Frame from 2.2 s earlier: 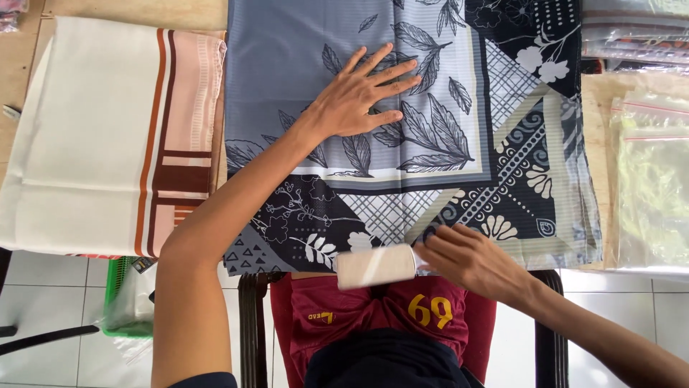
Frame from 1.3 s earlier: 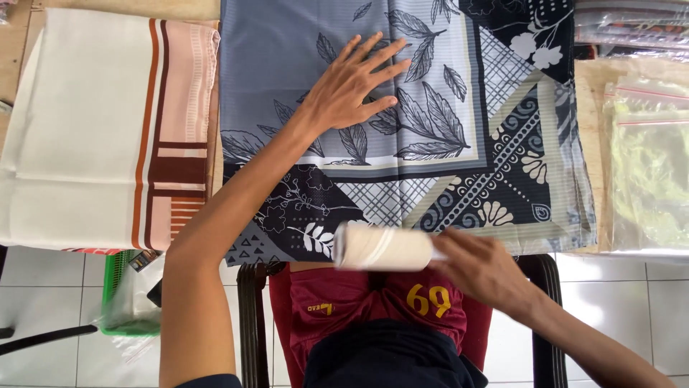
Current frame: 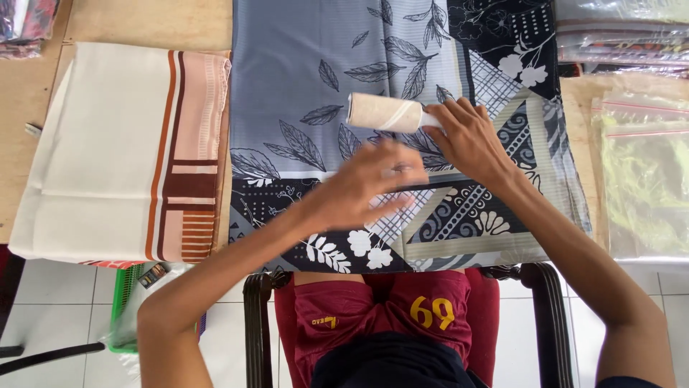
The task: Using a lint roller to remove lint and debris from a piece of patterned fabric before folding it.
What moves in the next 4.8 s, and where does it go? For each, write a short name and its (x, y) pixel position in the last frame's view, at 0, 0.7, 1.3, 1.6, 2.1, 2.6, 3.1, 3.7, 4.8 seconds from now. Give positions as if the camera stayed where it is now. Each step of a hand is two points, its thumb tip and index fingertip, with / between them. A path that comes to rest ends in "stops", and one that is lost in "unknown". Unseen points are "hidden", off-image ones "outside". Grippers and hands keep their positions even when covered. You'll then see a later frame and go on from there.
lint roller with white handle: (393, 115) (395, 271) (418, 226) (421, 263) (411, 234) (511, 228) (558, 229) (549, 229) (460, 241)
left hand: (413, 203)/(432, 184) (402, 121)/(420, 92) (405, 121)/(422, 93) (405, 118)/(418, 90) (391, 190)/(398, 153) stops
right hand: (427, 129)/(426, 114) (443, 274)/(425, 254) (458, 239)/(451, 222) (455, 293)/(447, 270) (424, 282)/(420, 271) (492, 281)/(476, 285) (539, 276)/(524, 278) (538, 277)/(520, 277) (465, 301)/(451, 301)

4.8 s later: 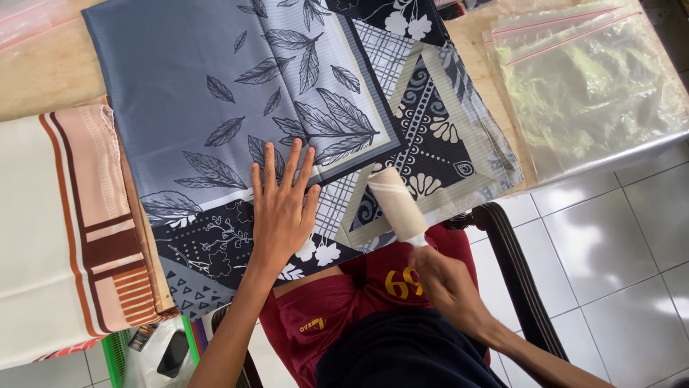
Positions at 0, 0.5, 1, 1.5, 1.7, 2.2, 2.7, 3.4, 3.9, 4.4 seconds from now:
lint roller with white handle: (402, 212) (455, 184) (339, 156) (417, 91) (459, 75) (391, 108) (337, 133) (370, 101) (455, 78) (367, 179)
left hand: (318, 186)/(311, 147) (319, 187)/(310, 149) (289, 156)/(283, 124) (297, 139)/(284, 102) (297, 139)/(285, 102) (298, 138)/(284, 102) (293, 135)/(285, 102) (292, 135)/(285, 102) unknown
right hand: (422, 268)/(409, 272) (462, 242)/(443, 249) (372, 210)/(351, 202) (435, 140)/(429, 132) (466, 125)/(464, 115) (410, 153)/(411, 145) (364, 177)/(361, 163) (389, 151)/(391, 138) (457, 123)/(460, 107) (391, 228)/(388, 213)

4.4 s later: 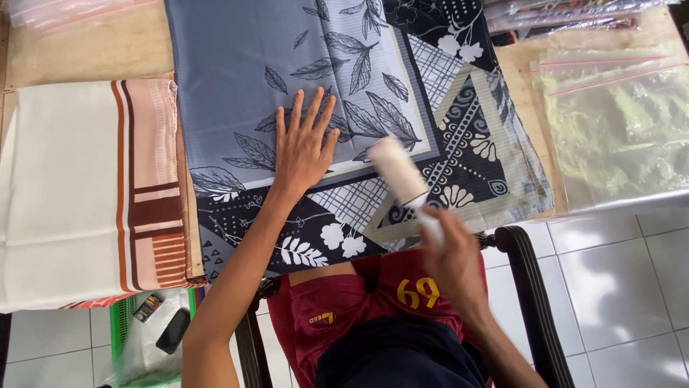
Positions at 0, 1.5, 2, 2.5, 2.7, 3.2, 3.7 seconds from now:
lint roller with white handle: (404, 180) (540, 47) outside outside outside (251, 81) (180, 128)
gray and black leaf-patterned fabric: (350, 116) (350, 116) (350, 116) (339, 116) (343, 112) (347, 169) (351, 181)
left hand: (337, 129)/(336, 97) (350, 83)/(340, 64) outside outside (410, 24)/(408, 25) (380, 236)/(396, 217) (392, 293)/(408, 283)
right hand: (421, 231)/(419, 216) (483, 113)/(500, 118) outside outside outside (289, 100)/(284, 85) (221, 159)/(248, 138)

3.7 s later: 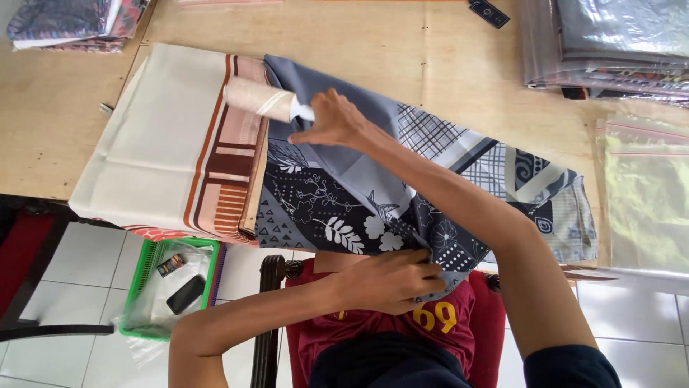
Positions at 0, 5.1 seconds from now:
gray and black leaf-patterned fabric: (404, 183) (431, 213)
left hand: (419, 293)/(437, 287) (249, 108)/(234, 91)
right hand: (293, 138)/(320, 126) outside

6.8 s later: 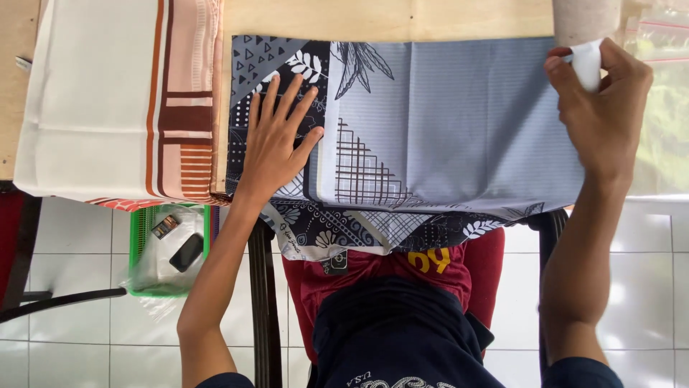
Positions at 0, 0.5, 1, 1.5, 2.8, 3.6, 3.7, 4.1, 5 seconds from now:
lint roller with white handle: (586, 27) (503, 117) (476, 160) (447, 175) (624, 60) (317, 105) (312, 107) (269, 107) (276, 93)
left hand: (323, 128)/(316, 88) (316, 130)/(299, 88) (322, 136)/(286, 87) (337, 138)/(306, 84) (412, 88)/(417, 43) (239, 44)/(235, 17) (226, 49)/(227, 31) (317, 202)/(316, 155) (355, 262)/(360, 246)
right hand: (551, 61)/(556, 76) (485, 189)/(494, 174) (471, 221)/(462, 209) (453, 231)/(440, 226) (601, 116)/(621, 102) (362, 126)/(355, 103) (355, 119)/(347, 104) (315, 103)/(309, 99) (320, 101)/(316, 89)

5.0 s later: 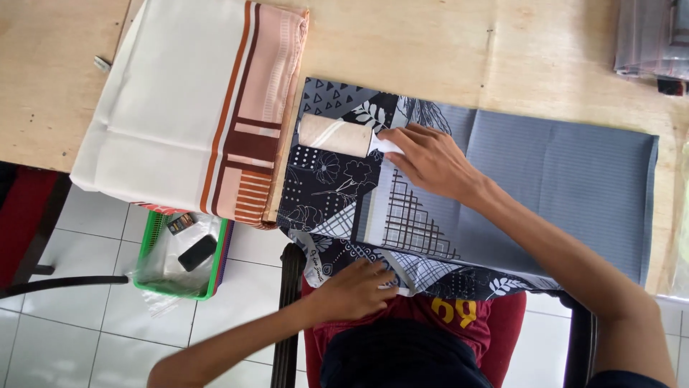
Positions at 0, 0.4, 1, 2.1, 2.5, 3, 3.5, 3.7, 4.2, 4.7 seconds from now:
lint roller with white handle: (344, 138) (344, 134) (353, 155) (425, 96) (382, 120) (519, 102) (477, 132) (551, 131) (649, 149) (582, 162)
left hand: (384, 306)/(391, 292) (368, 261)/(363, 245) (390, 316)/(400, 296) (357, 167)/(342, 154) (360, 115)/(348, 82) (358, 113)/(341, 76) (437, 149)/(443, 109) (437, 147)/(444, 107) stops
right hand: (386, 153)/(383, 140) (387, 149)/(375, 134) (400, 176)/(389, 162) (449, 146)/(452, 125) (400, 171)/(392, 173) (504, 154)/(494, 155) (471, 185)/(462, 183) (530, 181)/(522, 178) (613, 194)/(596, 194) (562, 211)/(551, 209)

